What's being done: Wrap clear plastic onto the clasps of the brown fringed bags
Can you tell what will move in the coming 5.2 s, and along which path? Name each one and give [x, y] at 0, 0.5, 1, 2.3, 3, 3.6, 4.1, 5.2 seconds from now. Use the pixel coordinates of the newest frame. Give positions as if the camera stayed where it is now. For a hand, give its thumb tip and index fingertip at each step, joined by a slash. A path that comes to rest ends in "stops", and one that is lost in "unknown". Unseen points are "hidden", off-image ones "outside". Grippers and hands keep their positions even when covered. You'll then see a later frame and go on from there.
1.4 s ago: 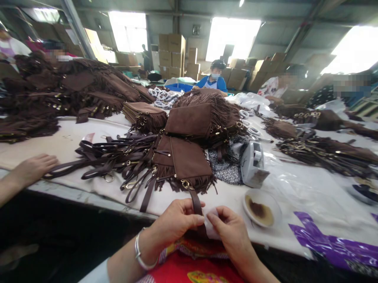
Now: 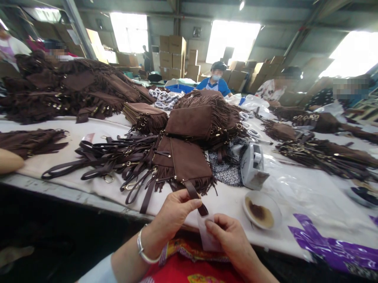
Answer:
brown bag wrist strap with metal clasp: [196, 199] [199, 210] [203, 220] [201, 218] [195, 218] [184, 220] [184, 218] [165, 224]
clear plastic sleeve: [210, 233] [211, 238] [215, 247] [200, 217] [194, 216] [184, 219] [184, 218] [165, 224]
left hand: [203, 201]/[202, 200] [208, 215]/[207, 212] [184, 180]/[185, 181] [174, 186]/[182, 183] [174, 184]/[179, 184] [170, 183]/[175, 181] [172, 182]/[173, 184] [170, 192]/[176, 204]
right hand: [206, 223]/[208, 233] [204, 222]/[202, 221] [204, 225]/[207, 235] [182, 187]/[185, 194] [179, 184]/[181, 191] [176, 188]/[177, 191] [179, 191]/[182, 194] [179, 181]/[179, 186]

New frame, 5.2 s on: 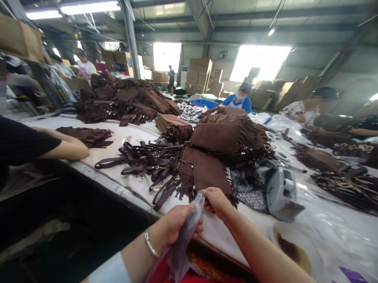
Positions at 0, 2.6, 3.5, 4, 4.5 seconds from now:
brown bag wrist strap with metal clasp: [188, 231] hidden [185, 239] [189, 233] [198, 203]
clear plastic sleeve: [188, 232] hidden [185, 241] [190, 231] [200, 198]
right hand: [202, 191]/[201, 197] [199, 205]/[198, 204] [198, 207]/[199, 209] [288, 181]/[286, 179] [296, 194]/[298, 196]

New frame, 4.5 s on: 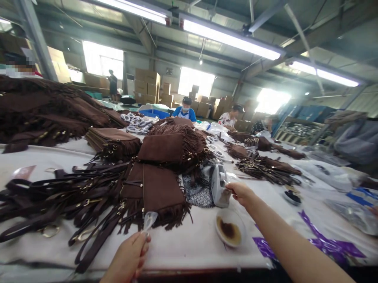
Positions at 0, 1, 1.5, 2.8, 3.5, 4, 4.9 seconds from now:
brown bag wrist strap with metal clasp: [145, 232] [143, 239] [141, 241] outside [148, 282] [159, 273] [151, 241]
clear plastic sleeve: [148, 225] [145, 229] [142, 233] outside outside [159, 275] [150, 230]
left hand: [150, 230]/[150, 241] [141, 240]/[144, 249] [140, 248]/[145, 246] [143, 243]/[144, 248] [149, 246]/[152, 259] [150, 241]/[150, 247] [147, 248]/[152, 251]
right hand: [226, 186]/[228, 187] [154, 232]/[159, 240] [146, 236]/[148, 239] [143, 245]/[148, 248] [144, 240]/[149, 249] [148, 245]/[147, 249] [155, 241]/[157, 249]

